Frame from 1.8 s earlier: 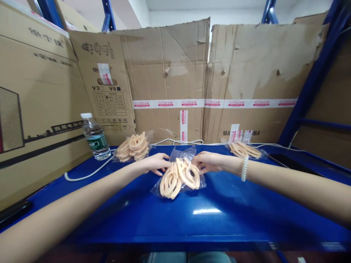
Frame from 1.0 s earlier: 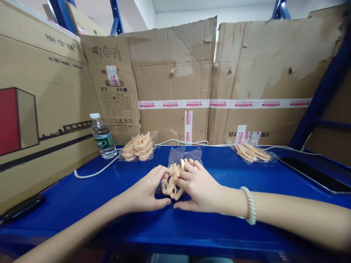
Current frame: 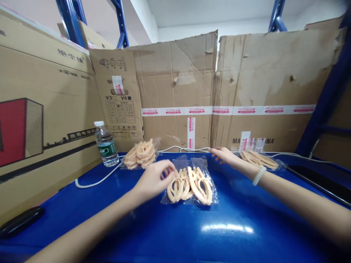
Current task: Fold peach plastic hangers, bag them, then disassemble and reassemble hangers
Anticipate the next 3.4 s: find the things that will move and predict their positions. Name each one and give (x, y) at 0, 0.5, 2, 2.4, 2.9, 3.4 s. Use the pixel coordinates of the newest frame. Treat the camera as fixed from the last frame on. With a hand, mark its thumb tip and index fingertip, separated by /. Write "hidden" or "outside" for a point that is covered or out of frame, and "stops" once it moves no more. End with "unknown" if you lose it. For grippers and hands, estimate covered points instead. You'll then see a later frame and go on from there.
left hand: (173, 175)/(175, 175) (179, 160)/(178, 158) (181, 162)/(181, 159) (180, 164)/(179, 162) (177, 166)/(176, 162) (179, 167)/(176, 163)
right hand: (207, 149)/(208, 152) (200, 161)/(202, 159) (206, 164)/(206, 164) (207, 166)/(206, 168) (200, 167)/(201, 162) (198, 165)/(200, 165)

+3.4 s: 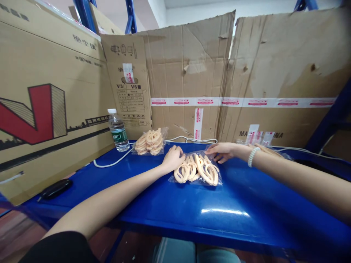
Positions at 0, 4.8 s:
left hand: (185, 155)/(183, 151) (192, 154)/(191, 155)
right hand: (204, 154)/(206, 154) (200, 156)/(198, 158)

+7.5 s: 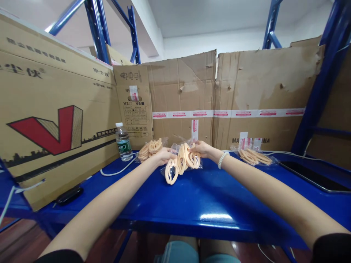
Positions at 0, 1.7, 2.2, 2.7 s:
clear bag of folded peach hangers: (182, 160) (187, 168) (185, 169) (189, 167)
left hand: (177, 150)/(178, 152) (180, 155)/(179, 155) (177, 156)/(175, 156) (182, 161)/(182, 161)

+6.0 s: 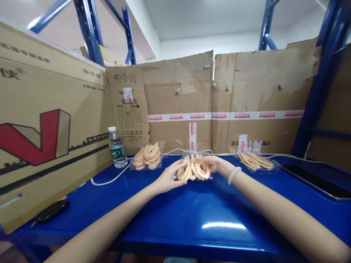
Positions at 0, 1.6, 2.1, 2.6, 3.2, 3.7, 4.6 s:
clear bag of folded peach hangers: (194, 168) (151, 147) (154, 147) (154, 148) (150, 145) stops
clear plastic bag: (256, 161) (256, 161) (256, 161) (256, 161) (256, 161) (256, 161) (246, 161)
left hand: (186, 183)/(189, 164) (153, 149)/(150, 139) (156, 149)/(156, 142) (158, 147)/(159, 142) (142, 135)/(145, 134) (137, 136)/(141, 135) (209, 196)/(215, 195)

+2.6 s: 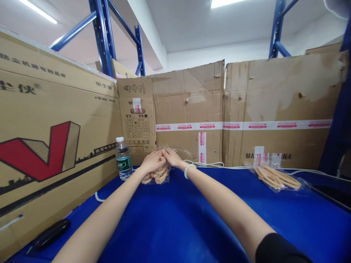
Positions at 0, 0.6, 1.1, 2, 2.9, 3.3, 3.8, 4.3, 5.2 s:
clear plastic bag: (278, 178) (278, 178) (278, 178) (270, 176) (235, 187) (225, 189) (220, 194) (216, 198) (214, 198)
folded peach plastic hanger: hidden hidden hidden hidden (224, 190) (212, 189) (210, 185) (212, 188) (208, 190)
folded peach plastic hanger: hidden hidden hidden hidden (245, 194) (227, 204) (220, 202) (211, 204) (207, 206)
left hand: (167, 159)/(167, 153) (151, 147)/(153, 144) (145, 147)/(149, 146) (232, 228)/(240, 227) (232, 230)/(235, 201) (213, 200)/(208, 191) (225, 217)/(214, 190) (202, 217)/(217, 196) (199, 189)/(199, 182)

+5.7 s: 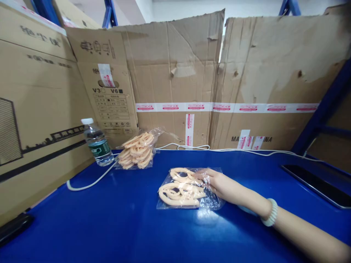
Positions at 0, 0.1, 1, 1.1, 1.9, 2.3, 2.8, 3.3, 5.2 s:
clear plastic bag: (188, 189) (189, 190) (188, 186) (187, 185) (193, 187) (196, 188) (195, 191) (189, 186) (195, 195)
folded peach plastic hanger: (184, 175) (185, 176) (181, 175) (181, 174) (190, 174) (211, 175) (221, 164) (216, 166) (216, 166)
right hand: (202, 183)/(191, 177) (203, 185)/(192, 178) (190, 180)/(184, 173) (190, 180)/(185, 173) (201, 176)/(194, 166) (225, 174)/(214, 165) (230, 164)/(225, 159) unknown

